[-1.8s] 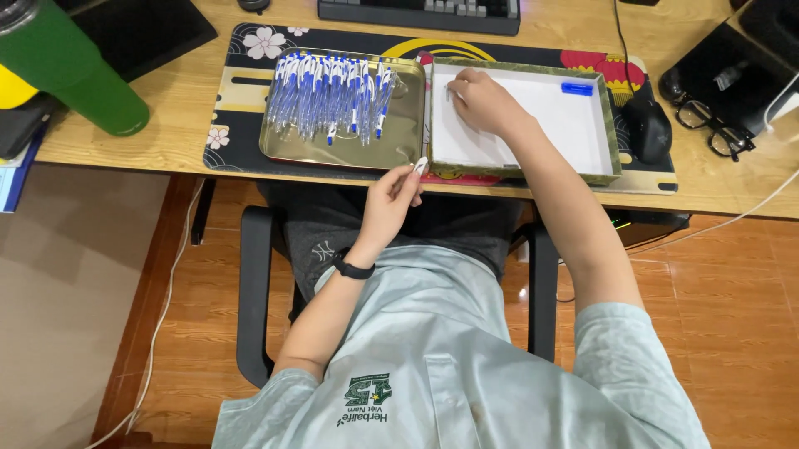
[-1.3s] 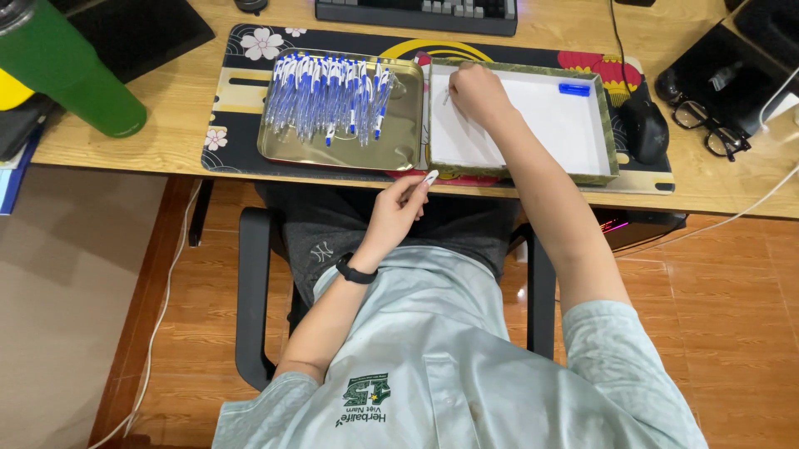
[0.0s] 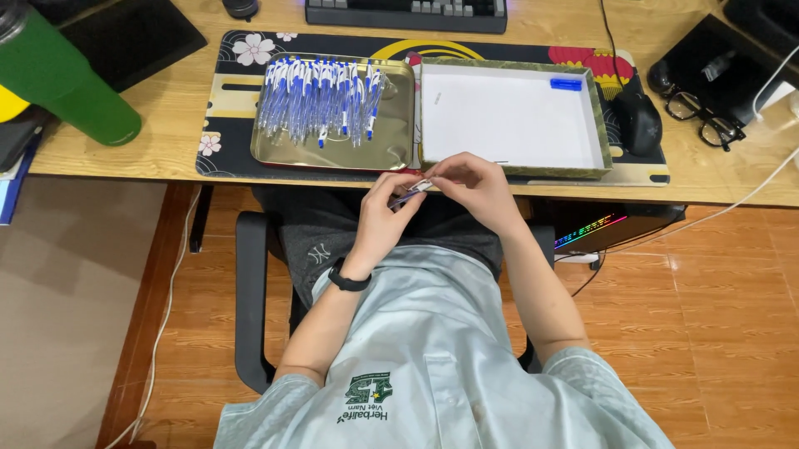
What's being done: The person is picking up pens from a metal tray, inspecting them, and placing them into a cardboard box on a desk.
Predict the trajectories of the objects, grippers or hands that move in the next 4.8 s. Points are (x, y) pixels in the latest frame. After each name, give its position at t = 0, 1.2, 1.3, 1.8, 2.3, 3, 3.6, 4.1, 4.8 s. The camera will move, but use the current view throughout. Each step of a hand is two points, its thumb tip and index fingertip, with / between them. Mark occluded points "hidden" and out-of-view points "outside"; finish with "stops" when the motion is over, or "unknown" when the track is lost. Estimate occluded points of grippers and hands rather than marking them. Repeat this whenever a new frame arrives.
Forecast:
clear pen barrel with white clip: (411, 192) (414, 179) (407, 170) (408, 186) (401, 185) (404, 193) (409, 193) stops
blue ink refill: hidden hidden hidden hidden (544, 138) (452, 177) (443, 180) (441, 187) (456, 172)
left hand: (424, 194)/(421, 180) (422, 183)/(425, 159) (416, 174)/(418, 151) (418, 186)/(419, 167) (412, 187)/(411, 171) (418, 191)/(424, 177) stops
right hand: (430, 182)/(432, 173) (550, 165)/(552, 158) (557, 168)/(558, 161) (562, 168)/(561, 168) (549, 154)/(556, 148) (463, 178)/(454, 173) (456, 180)/(449, 176) (452, 187)/(444, 183) (481, 126)/(466, 119)

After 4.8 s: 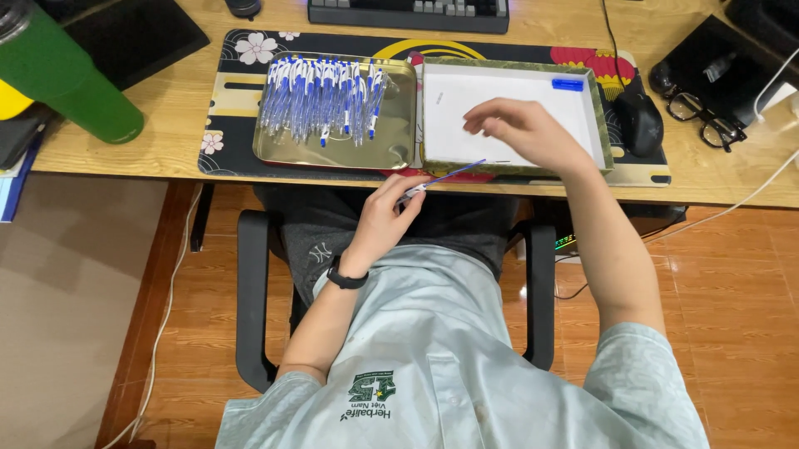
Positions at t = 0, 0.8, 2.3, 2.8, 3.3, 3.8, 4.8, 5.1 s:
clear pen barrel with white clip: (412, 192) (398, 189) (416, 211) (423, 215) (417, 206) (423, 180) (403, 125) (393, 105)
blue ink refill: (454, 172) (423, 151) (461, 189) (466, 195) (456, 195) (475, 158) (533, 87) (533, 85)
blue pen push-button cap: hidden (555, 83) (510, 195) (517, 204) (510, 205) (534, 175) hidden hidden
left hand: (421, 194)/(429, 179) (409, 188)/(408, 173) (438, 206)/(437, 198) (448, 213)/(450, 203) (437, 204)/(439, 194) (430, 180)/(436, 166) (394, 106)/(404, 80) (378, 86)/(388, 57)
right hand: (479, 127)/(465, 120) (567, 91)/(567, 87) (482, 187)/(474, 171) (482, 186)/(490, 178) (476, 190)/(474, 186) (500, 148)/(509, 139) (539, 85)/(531, 85) (547, 86)/(542, 81)

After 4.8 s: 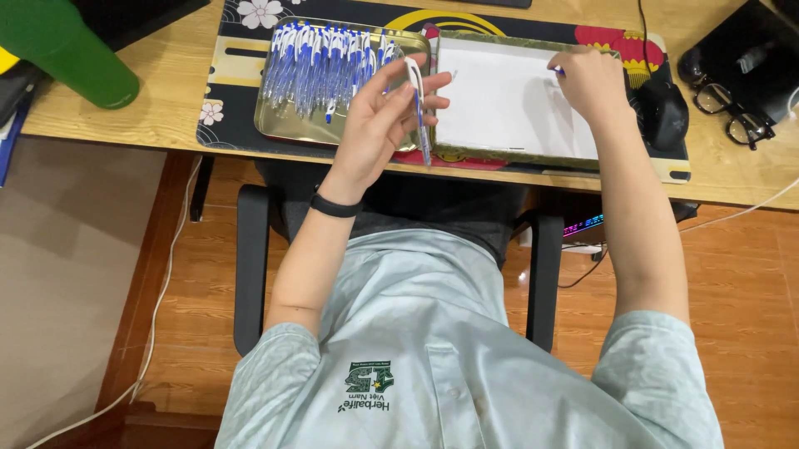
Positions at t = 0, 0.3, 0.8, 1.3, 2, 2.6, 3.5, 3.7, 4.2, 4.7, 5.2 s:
clear pen barrel with white clip: (419, 110) (410, 88) (425, 141) (409, 148) (398, 156) (399, 177) (430, 192) (426, 192) (424, 197) (422, 193) (435, 185)
blue ink refill: (557, 70) (556, 67) (566, 78) (562, 70) (581, 154) hidden hidden hidden hidden hidden hidden
blue pen push-button cap: hidden hidden hidden hidden (587, 129) (604, 100) (459, 181) (456, 183) (453, 184) (448, 185) (455, 178)
left hand: (411, 88)/(423, 59) (395, 65)/(407, 33) (418, 119)/(427, 96) (402, 125)/(409, 103) (390, 136)/(395, 112) (409, 162)/(409, 140) (444, 188)/(450, 175) (445, 190)/(449, 177) (446, 193)/(447, 182) (442, 192)/(445, 181) (447, 193)/(452, 170)
right hand: (564, 68)/(555, 67) (571, 70)/(566, 64) (586, 75)/(578, 74) (568, 72)/(565, 71) (562, 139)/(571, 153) (581, 95)/(572, 88) (469, 177)/(465, 174) (469, 179)/(463, 176) (463, 181)/(459, 171) (453, 183)/(457, 175) (455, 174)/(458, 167)

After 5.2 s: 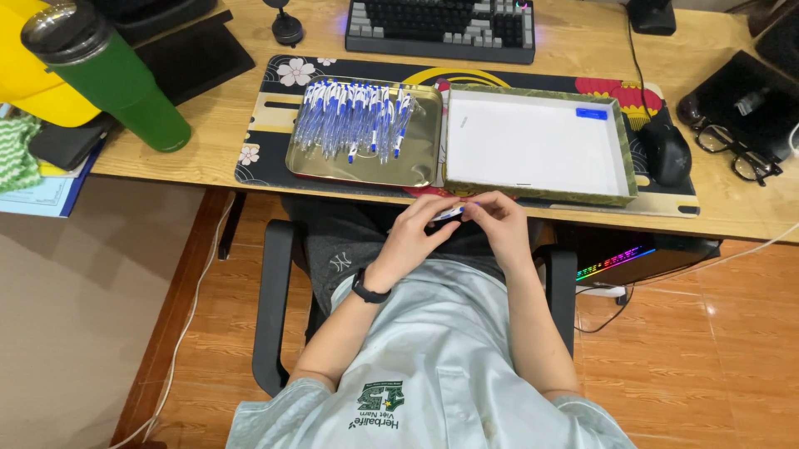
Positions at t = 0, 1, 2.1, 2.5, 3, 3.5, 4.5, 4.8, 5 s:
clear pen barrel with white clip: (446, 215) (452, 213) (446, 211) (454, 208) (449, 204) (374, 128) hidden hidden hidden
blue pen push-button cap: (464, 210) (475, 212) (465, 213) (479, 206) (476, 201) (388, 113) hidden hidden hidden
left hand: (456, 222)/(460, 200) (441, 212)/(448, 206) (438, 210)/(445, 205) (442, 212)/(452, 204) (441, 209)/(448, 196) (373, 140)/(369, 124) (445, 201)/(453, 189) stops
right hand: (464, 205)/(466, 199) (482, 205)/(461, 204) (474, 205)/(456, 207) (490, 198)/(458, 200) (487, 197)/(460, 192) (510, 191)/(489, 189) (470, 173)/(469, 160) (460, 180)/(458, 173) (470, 179)/(468, 171)

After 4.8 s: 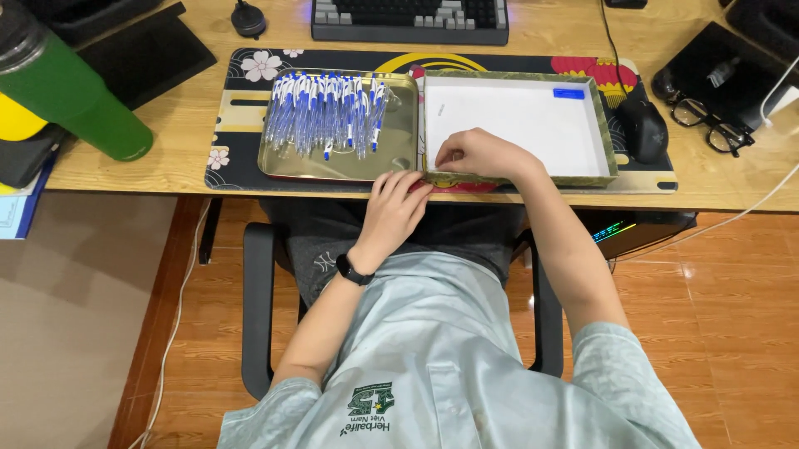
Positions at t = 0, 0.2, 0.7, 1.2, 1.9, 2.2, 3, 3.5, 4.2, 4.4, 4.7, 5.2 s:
clear pen barrel with white clip: (434, 172) (428, 174) (409, 182) (365, 185) (372, 195) (387, 203) (400, 194) (406, 192) stops
small metal spring: (441, 110) (441, 110) hidden hidden hidden hidden (424, 136) (422, 177) hidden hidden hidden hidden
left hand: (426, 195)/(430, 187) (426, 195)/(430, 187) (425, 191)/(428, 177) (373, 180)/(371, 163) (373, 187)/(378, 185) (393, 196)/(394, 192) (407, 198)/(404, 187) (404, 198)/(408, 183) (411, 198)/(411, 184) stops
right hand: (441, 172)/(438, 165) (450, 171)/(448, 163) (447, 137)/(435, 117) (433, 124)/(428, 113) (451, 126)/(442, 122) (455, 123)/(449, 119) (431, 142)/(423, 132) (426, 180)/(425, 169) (512, 149)/(516, 147) (552, 173)/(557, 168) (566, 179)/(564, 173) (567, 182)/(568, 181)

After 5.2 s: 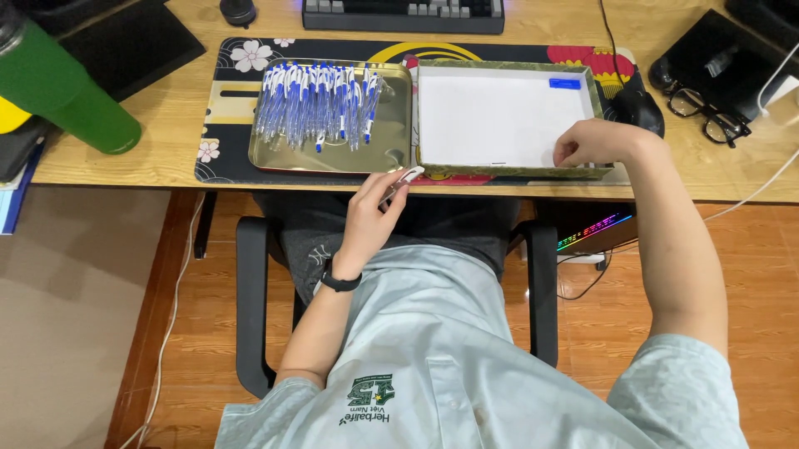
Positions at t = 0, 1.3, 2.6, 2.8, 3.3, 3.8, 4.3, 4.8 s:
blue ink refill: hidden (488, 162) (456, 179) (454, 178) (451, 183) stops
clear pen barrel with white clip: (401, 183) (408, 190) (417, 196) stops
left hand: (405, 189)/(408, 173) (414, 194)/(418, 178) (416, 202)/(433, 184) stops
right hand: (563, 170)/(563, 169) (502, 162)/(492, 156) (468, 176)/(458, 174) (467, 175)/(457, 174) stops

